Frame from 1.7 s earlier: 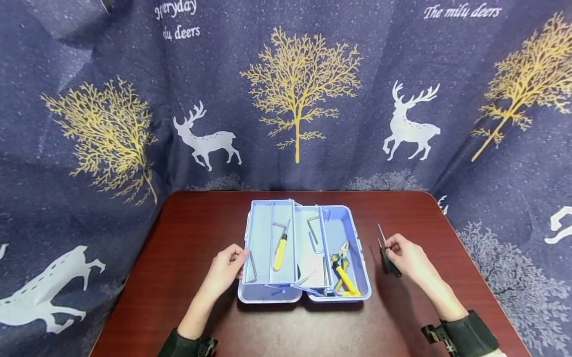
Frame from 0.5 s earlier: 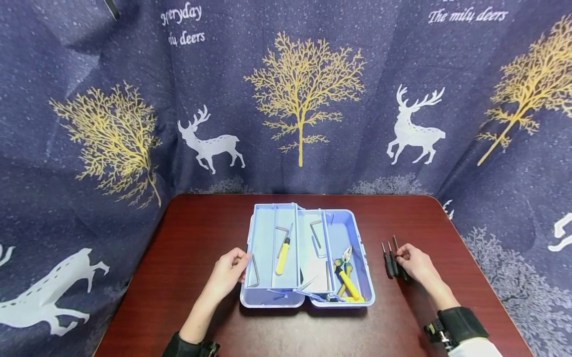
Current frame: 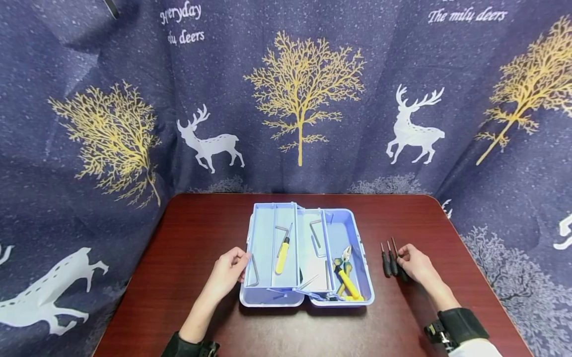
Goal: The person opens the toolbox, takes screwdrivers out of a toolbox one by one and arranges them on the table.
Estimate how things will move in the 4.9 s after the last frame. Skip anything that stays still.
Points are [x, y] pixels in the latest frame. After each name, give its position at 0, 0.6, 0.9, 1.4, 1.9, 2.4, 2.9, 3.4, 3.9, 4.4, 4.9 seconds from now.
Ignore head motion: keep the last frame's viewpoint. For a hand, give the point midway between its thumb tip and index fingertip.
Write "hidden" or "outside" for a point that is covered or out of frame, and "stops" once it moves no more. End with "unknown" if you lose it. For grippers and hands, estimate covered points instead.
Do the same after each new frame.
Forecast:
right hand: [400, 258] [399, 255] [400, 256] [404, 254] [395, 245] [348, 226] [295, 237] [277, 257] [275, 260] [275, 258] [283, 252]

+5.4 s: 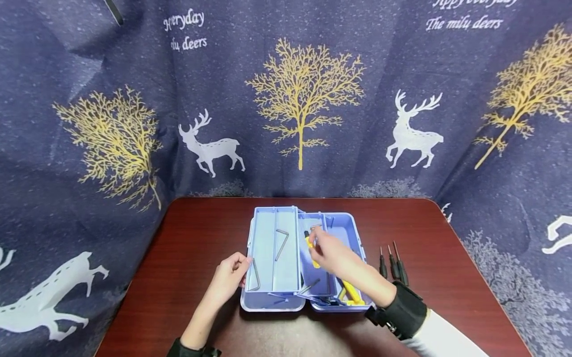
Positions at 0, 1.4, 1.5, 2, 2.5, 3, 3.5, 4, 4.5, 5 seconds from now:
yellow-handled screwdriver: [310, 246] [409, 266] [408, 266] [402, 263] stops
right hand: [310, 248] [413, 269] [412, 268] [406, 266] [405, 265] [405, 265] [397, 253] [348, 251] [303, 267] [301, 269]

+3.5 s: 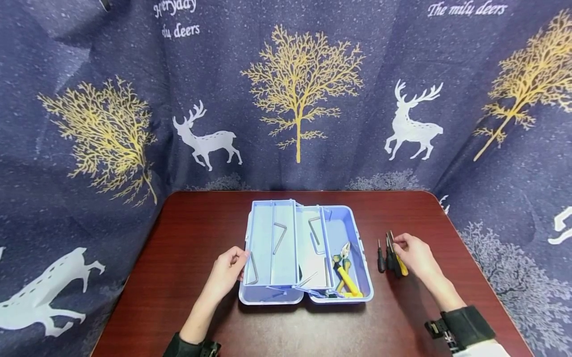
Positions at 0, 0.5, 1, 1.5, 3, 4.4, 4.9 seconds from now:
black-handled screwdriver: hidden hidden hidden hidden hidden [357, 230] [385, 244]
right hand: [395, 246] [346, 245] [301, 261] [299, 263] [298, 254] [358, 235] unknown

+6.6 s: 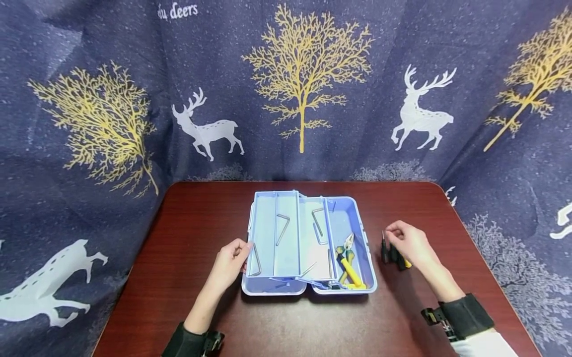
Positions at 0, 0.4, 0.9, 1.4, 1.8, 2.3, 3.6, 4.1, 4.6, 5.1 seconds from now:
yellow-handled screwdriver: hidden hidden hidden hidden hidden hidden [312, 256] [320, 253] [331, 250] [373, 252]
right hand: [387, 234] [342, 240] [314, 259] [308, 262] [309, 263] [310, 261] [312, 257] [311, 252] [325, 248] [371, 242]

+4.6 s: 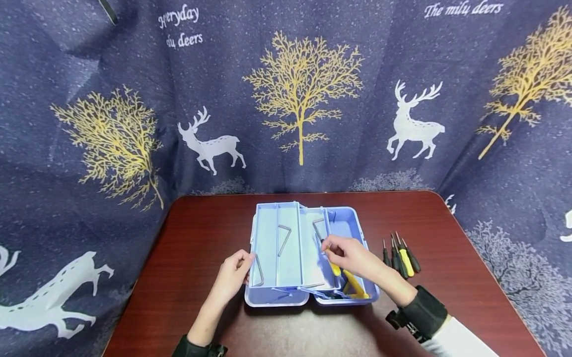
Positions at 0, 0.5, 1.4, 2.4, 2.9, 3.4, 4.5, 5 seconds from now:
yellow-handled screwdriver: [330, 257] [370, 257] [425, 258] [413, 257] stops
right hand: [325, 255] [369, 249] [427, 255] [420, 256] [419, 256] [415, 246] [343, 270] [344, 276]

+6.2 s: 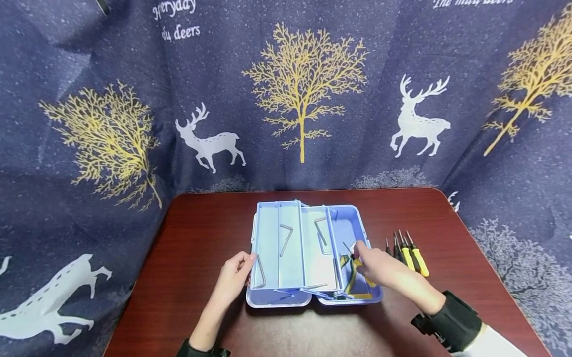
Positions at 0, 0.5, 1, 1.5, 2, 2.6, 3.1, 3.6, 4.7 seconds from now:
yellow-handled screwdriver: [359, 265] [373, 258] [412, 249] [419, 252] [426, 255] stops
right hand: [355, 265] [374, 263] [415, 251] unknown

